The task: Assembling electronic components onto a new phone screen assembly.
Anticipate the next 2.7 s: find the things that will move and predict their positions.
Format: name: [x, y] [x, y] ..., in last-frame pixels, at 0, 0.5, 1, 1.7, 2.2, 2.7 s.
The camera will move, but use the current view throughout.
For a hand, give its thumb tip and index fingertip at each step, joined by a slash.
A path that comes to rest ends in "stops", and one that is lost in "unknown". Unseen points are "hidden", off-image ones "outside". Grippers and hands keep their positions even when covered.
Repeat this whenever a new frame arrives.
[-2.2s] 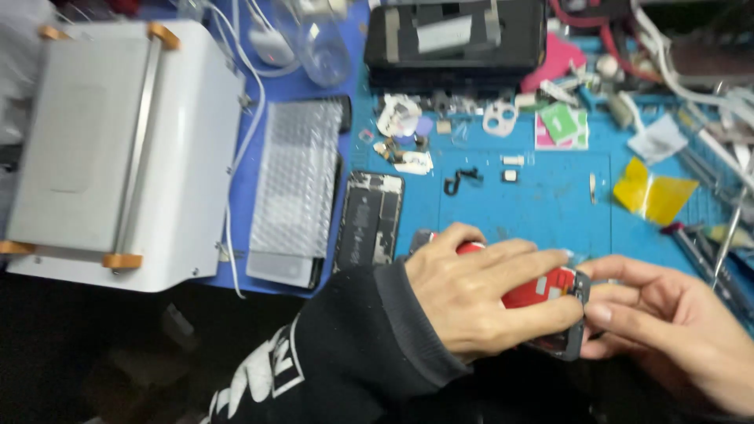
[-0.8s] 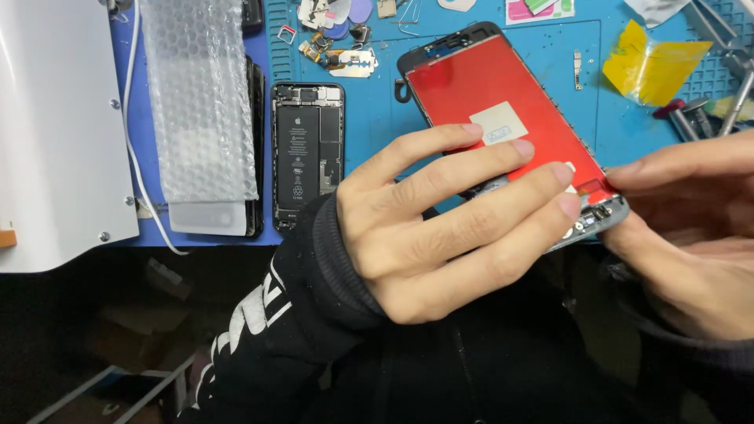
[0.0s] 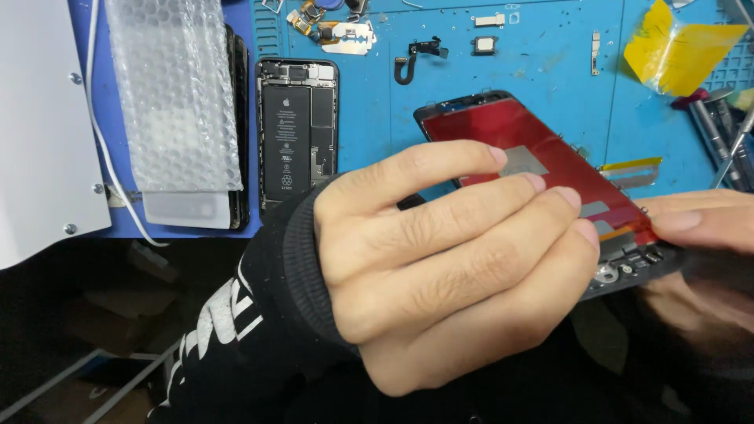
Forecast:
red-backed phone screen assembly: [542, 188] [547, 185] [538, 160] [537, 159] [540, 156] [532, 158]
left hand: [486, 257]/[557, 234] [491, 244]/[556, 236] [451, 243]/[530, 231] [367, 131]/[394, 121] [337, 124]/[356, 116] [329, 137]/[348, 129]
right hand: [628, 229]/[650, 177] [588, 251]/[692, 225] [602, 240]/[684, 231] [642, 245]/[686, 232] [649, 226]/[692, 228] [638, 233]/[684, 241]

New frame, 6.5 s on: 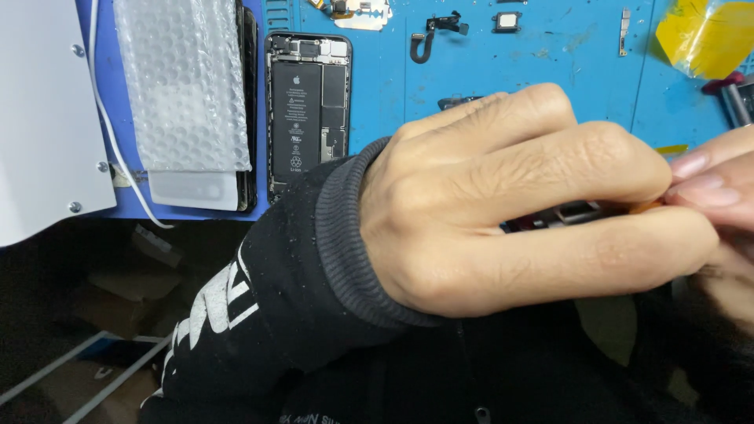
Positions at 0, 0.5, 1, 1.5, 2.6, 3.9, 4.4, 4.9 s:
red-backed phone screen assembly: [565, 210] [563, 218] [553, 171] [549, 168] [546, 140] [559, 215] [545, 248] [609, 134]
left hand: [556, 222]/[664, 212] [542, 220]/[658, 214] [559, 208]/[671, 200] [558, 217]/[657, 198] [536, 216]/[616, 193] [576, 273]/[669, 219] [499, 299]/[600, 114] [588, 187]/[529, 18]

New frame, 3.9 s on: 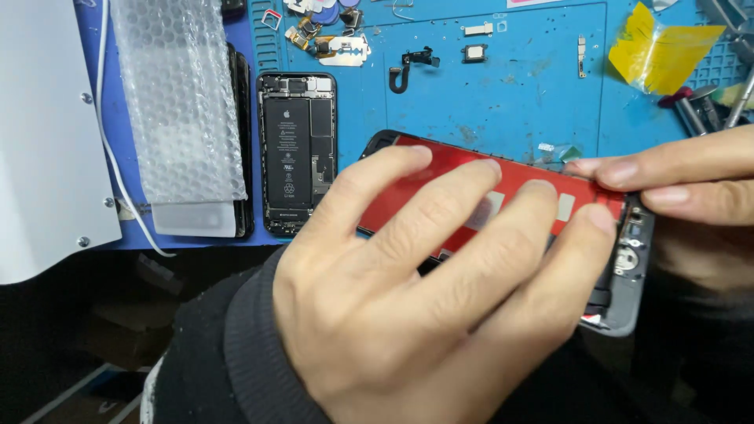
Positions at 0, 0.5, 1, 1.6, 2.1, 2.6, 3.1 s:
red-backed phone screen assembly: [495, 221] [511, 253] [552, 149] [564, 232] [561, 278] [580, 301] [597, 329]
left hand: [513, 271]/[578, 220] [462, 301]/[519, 136] [541, 195]/[465, 57] [466, 234]/[516, 87] [509, 195]/[570, 143] [510, 223]/[577, 195] [472, 235]/[557, 227]

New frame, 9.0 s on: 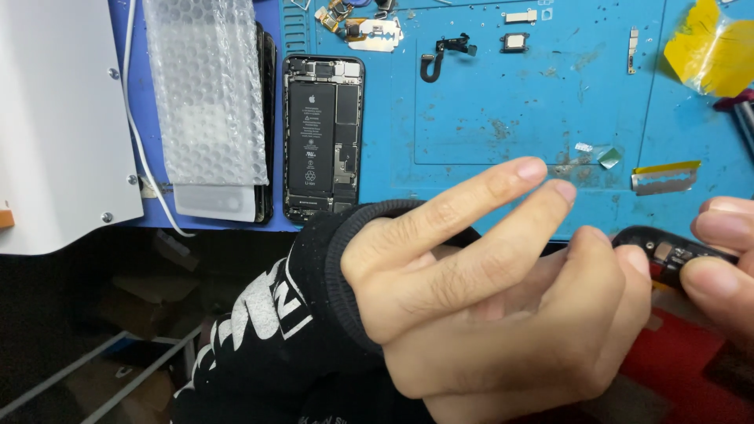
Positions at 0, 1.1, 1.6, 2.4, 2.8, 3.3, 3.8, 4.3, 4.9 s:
red-backed phone screen assembly: [654, 359] [654, 365] [644, 357] [572, 287] [569, 298] [580, 311] [584, 328] [581, 330] [589, 323]
left hand: [528, 244]/[615, 255] [511, 241]/[623, 257] [523, 243]/[622, 239] [506, 206]/[567, 185] [503, 218]/[579, 195] [509, 242]/[579, 203] [490, 243]/[560, 228] [496, 252]/[557, 223] [498, 254]/[560, 219]

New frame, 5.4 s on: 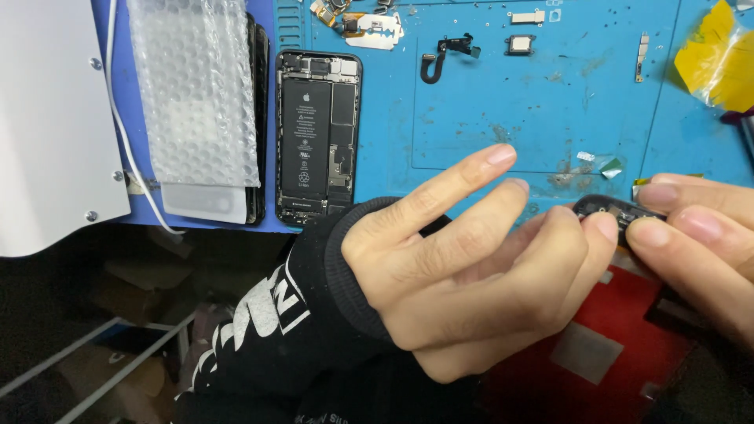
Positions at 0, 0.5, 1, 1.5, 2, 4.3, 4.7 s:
red-backed phone screen assembly: [596, 333] [589, 324] [581, 325] [583, 330] [594, 332] [593, 339] [591, 341]
left hand: [482, 234]/[582, 224] [474, 239]/[565, 215] [486, 253]/[540, 222] [479, 243]/[541, 217] [486, 230]/[567, 236] [488, 241]/[532, 214] [487, 236]/[529, 219]
right hand: [661, 262]/[675, 233] [651, 257]/[667, 226] [652, 257]/[656, 224] [634, 258]/[653, 226] [656, 265]/[671, 235] [656, 259]/[646, 226] [677, 278]/[643, 234]

